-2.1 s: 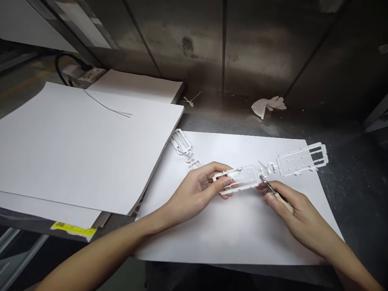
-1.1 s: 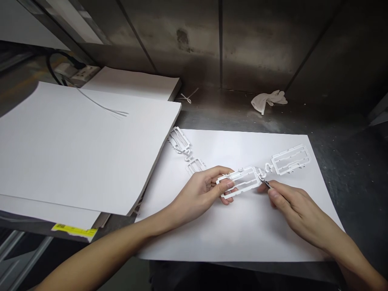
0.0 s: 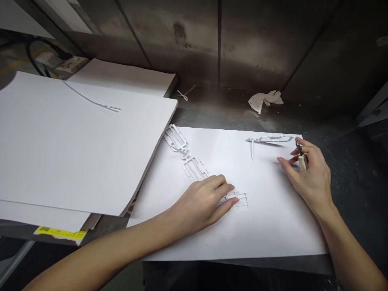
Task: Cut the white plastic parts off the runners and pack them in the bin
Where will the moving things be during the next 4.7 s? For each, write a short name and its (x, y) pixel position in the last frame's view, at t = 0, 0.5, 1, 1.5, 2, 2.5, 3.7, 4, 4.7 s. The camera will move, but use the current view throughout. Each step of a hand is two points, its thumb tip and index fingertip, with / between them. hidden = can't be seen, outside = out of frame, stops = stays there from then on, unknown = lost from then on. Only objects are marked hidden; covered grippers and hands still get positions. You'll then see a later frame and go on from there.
beige-handled cutters: (301, 158) (318, 157) (275, 180) (276, 181) (272, 186) (265, 193) (265, 194) (263, 194) (269, 184)
white plastic frame: (235, 200) (227, 209) stops
white plastic frame: (276, 139) (275, 151) (243, 188) (243, 194) (225, 180) (226, 176) (231, 182) (233, 185) (229, 192)
white plastic runner: (252, 144) (256, 137) (234, 149) (229, 153) (252, 158) (256, 165) (259, 171) (257, 173) (314, 179)
left hand: (235, 198)/(233, 191) (230, 180)/(235, 174) (240, 191)/(251, 169) (238, 199)/(254, 169) (235, 196)/(235, 162) (233, 187)/(218, 146) (237, 196)/(228, 156) (239, 198)/(233, 162) (181, 149)/(185, 152)
right hand: (282, 158)/(291, 156) (286, 156)/(299, 158) (253, 194)/(262, 189) (258, 200)/(264, 193) (256, 190)/(255, 189) (254, 194)/(247, 189) (252, 192)/(255, 206) (252, 194)/(259, 207) (256, 184)/(259, 179)

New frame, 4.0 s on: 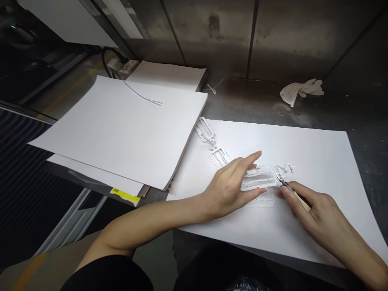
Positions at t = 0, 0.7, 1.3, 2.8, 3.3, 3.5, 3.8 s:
beige-handled cutters: (292, 192) (300, 183) (333, 153) (264, 150) hidden hidden hidden
white plastic frame: (259, 200) (259, 200) (263, 201) (256, 205) (184, 210) hidden hidden
white plastic frame: (259, 179) (254, 185) (262, 185) (257, 196) (190, 197) hidden hidden
white plastic runner: (285, 170) (357, 175) stops
white plastic frame: (204, 130) (207, 128) (215, 138) (207, 137) (176, 208) outside outside
white plastic frame: (219, 158) (227, 163) (247, 160) (245, 161) (239, 266) hidden hidden
white plastic runner: (213, 145) (215, 146) (232, 150) (227, 150) (206, 234) hidden hidden
left hand: (266, 192)/(263, 155) (212, 140)/(215, 142) (252, 196)/(255, 182) (256, 213)/(265, 200) (189, 220)/(166, 165) outside/(109, 225) outside/(108, 243)
right hand: (280, 190)/(286, 206) (284, 181)/(287, 177) (334, 161)/(327, 155) (251, 165)/(262, 155) unknown

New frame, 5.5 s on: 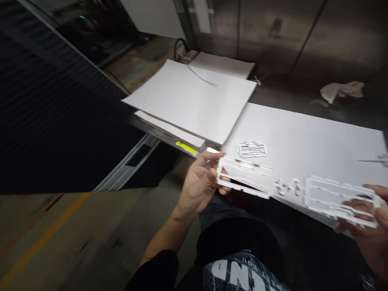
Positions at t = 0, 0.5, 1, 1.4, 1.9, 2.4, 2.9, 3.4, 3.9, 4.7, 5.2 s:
beige-handled cutters: hidden hidden (337, 218) (298, 194) (298, 190) (311, 185) (331, 177) (326, 173) (308, 176) (333, 197) (332, 197)
white plastic frame: (245, 177) (256, 186) (260, 175) (271, 183) (270, 182) (275, 183) (259, 166) (257, 159) (266, 175) (269, 185) (268, 189)
white plastic frame: (341, 202) (346, 202) (319, 160) (336, 173) (331, 169) (310, 165) stops
white plastic runner: (288, 188) (299, 191) (287, 167) (299, 177) (296, 175) (297, 160) stops
left hand: (213, 170)/(221, 158) (251, 213)/(250, 169) (259, 185)/(260, 166) (268, 194)/(269, 172) (268, 194)/(270, 171) (273, 198)/(275, 173) (258, 175)/(262, 158) (255, 166)/(258, 150) (268, 186)/(259, 151) (273, 205)/(253, 157) (274, 206)/(259, 163)

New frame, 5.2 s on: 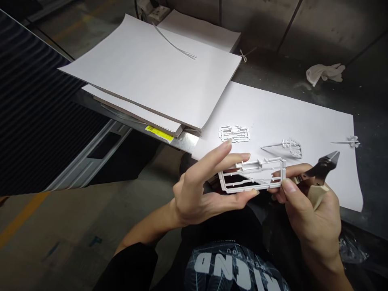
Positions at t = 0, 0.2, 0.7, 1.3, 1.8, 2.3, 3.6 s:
beige-handled cutters: (318, 179) (328, 177) (302, 142) (340, 139) (348, 143) (294, 164) (284, 159)
white plastic frame: (252, 175) (246, 165) (242, 165) (239, 169) (239, 169) (239, 169) hidden
white plastic frame: (295, 149) (295, 149) (297, 150) (280, 171) (255, 151) (261, 154) (259, 157)
white plastic runner: (284, 144) (284, 144) (285, 143) (310, 145) (288, 131) (299, 145) (285, 148)
left hand: (259, 193)/(240, 142) (247, 178)/(246, 150) (244, 167)/(248, 149) (256, 151)/(255, 155) (255, 170)/(251, 139) (256, 165)/(269, 140) (257, 164)/(265, 143)
right hand: (279, 176)/(273, 180) (281, 169)/(293, 166) (288, 141)/(296, 140) (305, 141)/(316, 145) (326, 139)/(319, 141) (290, 167)/(277, 170) (280, 160)/(276, 173)

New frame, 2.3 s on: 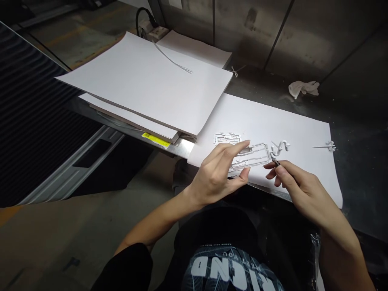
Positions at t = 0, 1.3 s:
beige-handled cutters: (279, 165) (272, 162)
white plastic runner: (279, 148) (271, 151)
right hand: (275, 168)/(266, 172) (268, 163)/(266, 175)

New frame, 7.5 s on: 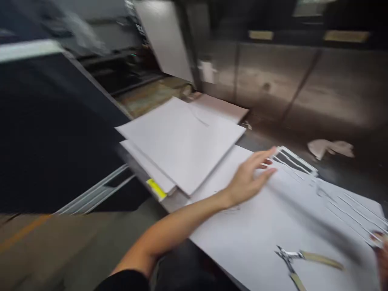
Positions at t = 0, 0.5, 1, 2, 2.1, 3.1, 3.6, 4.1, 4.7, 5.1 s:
beige-handled cutters: (299, 264) (299, 264) (299, 264) (299, 264) (299, 264) (299, 264) (299, 264) (299, 264) (299, 264) (309, 264)
pair of white plastic frames on a runner: hidden (330, 197) (331, 195) (361, 210) (343, 206) (333, 204) (334, 206) (321, 211) (307, 180) (309, 182)
left hand: (282, 171)/(286, 151) (278, 164)/(282, 148) (279, 166)/(281, 151) (278, 172)/(286, 166) (279, 173)/(287, 169) (281, 165)/(274, 169) (290, 171)/(274, 179) (294, 217)/(304, 186) (287, 191)/(281, 173) (284, 191)/(282, 174)

